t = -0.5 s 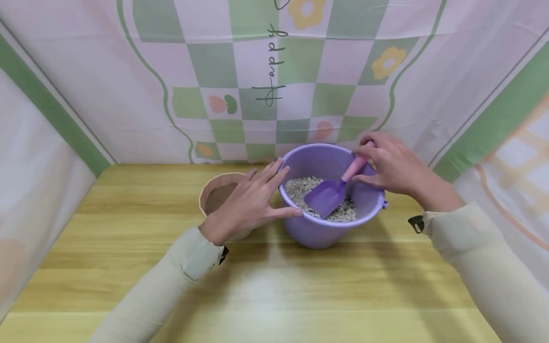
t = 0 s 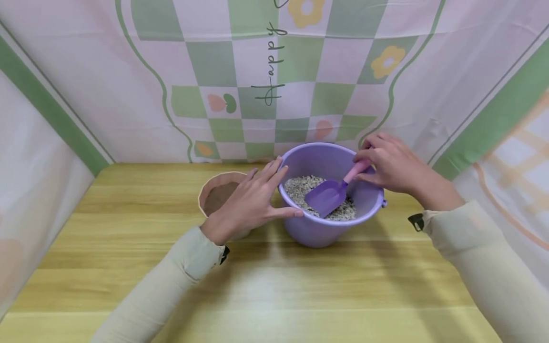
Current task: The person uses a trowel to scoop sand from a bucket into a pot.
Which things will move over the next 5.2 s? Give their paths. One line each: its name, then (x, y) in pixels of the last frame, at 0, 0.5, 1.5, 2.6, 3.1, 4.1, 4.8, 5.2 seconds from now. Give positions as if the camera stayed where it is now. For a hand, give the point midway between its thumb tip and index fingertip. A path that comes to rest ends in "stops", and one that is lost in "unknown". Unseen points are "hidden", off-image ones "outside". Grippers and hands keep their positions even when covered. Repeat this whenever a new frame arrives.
purple trowel with pink handle: (342, 186) (343, 187) (344, 189) (355, 181) (357, 184) (353, 189) (347, 189) (341, 190)
right hand: (366, 171) (369, 175) (365, 183) (375, 177) (376, 181) (371, 186) (367, 187) (362, 188)

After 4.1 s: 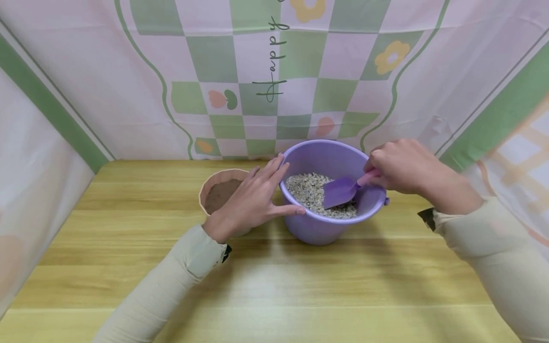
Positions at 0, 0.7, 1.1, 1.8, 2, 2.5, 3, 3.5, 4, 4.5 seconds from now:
purple trowel with pink handle: (355, 187) (349, 187) (343, 188) (341, 188) (341, 188) (336, 190) (334, 190) (334, 190) (329, 187) (328, 186)
right hand: (374, 184) (369, 186) (364, 186) (364, 184) (364, 185) (357, 185) (356, 185) (356, 183) (351, 181) (352, 180)

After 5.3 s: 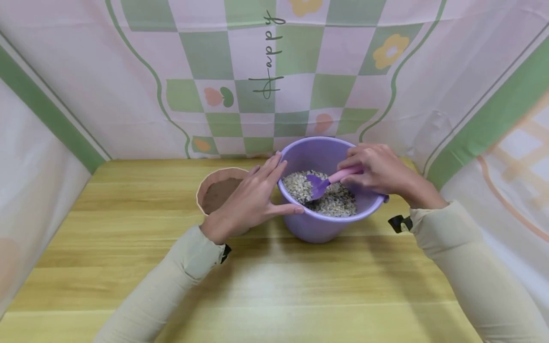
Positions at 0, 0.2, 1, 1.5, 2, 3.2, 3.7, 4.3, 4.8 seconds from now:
purple trowel with pink handle: (327, 183) (328, 182) (331, 178) (335, 176) (342, 171) (330, 163) (320, 161) (308, 163) (293, 163)
right hand: (350, 177) (352, 175) (356, 174) (362, 171) (371, 168) (359, 159) (349, 157) (337, 156) (322, 155)

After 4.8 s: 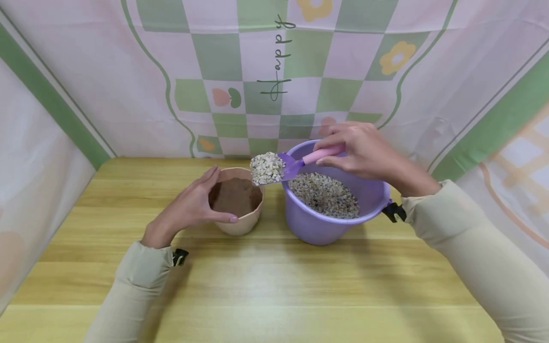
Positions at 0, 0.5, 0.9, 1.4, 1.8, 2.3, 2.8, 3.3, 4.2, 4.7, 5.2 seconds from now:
purple trowel with pink handle: (299, 164) (291, 164) (279, 166) (273, 169) (271, 169) (270, 170) (270, 169) (268, 171) (269, 164) (281, 152) (307, 137)
right hand: (328, 157) (317, 158) (305, 159) (297, 161) (295, 162) (293, 164) (293, 163) (291, 165) (291, 159) (307, 146) (334, 132)

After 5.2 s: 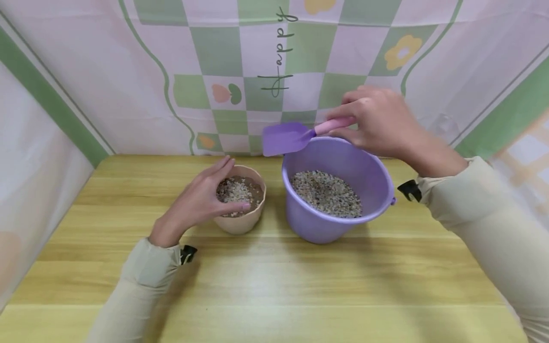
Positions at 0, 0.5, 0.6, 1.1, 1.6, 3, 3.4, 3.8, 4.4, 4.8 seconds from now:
purple trowel with pink handle: (310, 134) (335, 137) (338, 137) (350, 148) (360, 162) (367, 178) (364, 181) (361, 182) (353, 187) (351, 189)
left hand: (252, 182) (283, 178) (289, 177) (304, 177) (309, 182) stops
right hand: (337, 129) (369, 132) (371, 133) (380, 144) (385, 159) (390, 173) (387, 176) (384, 179) (374, 183) (373, 182)

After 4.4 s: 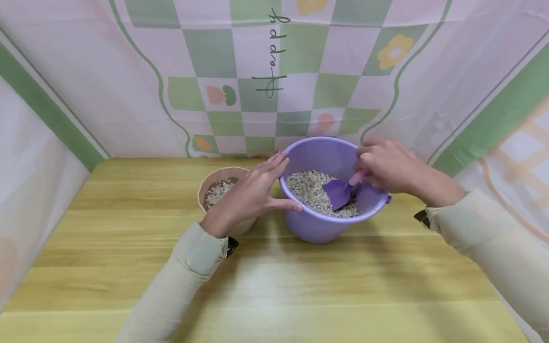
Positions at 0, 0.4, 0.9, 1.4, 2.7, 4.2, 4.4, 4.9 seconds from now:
purple trowel with pink handle: (348, 187) (347, 188) (345, 188) (343, 189) (338, 188) (333, 187) stops
right hand: (369, 182) (368, 181) (365, 182) (362, 182) (358, 183) stops

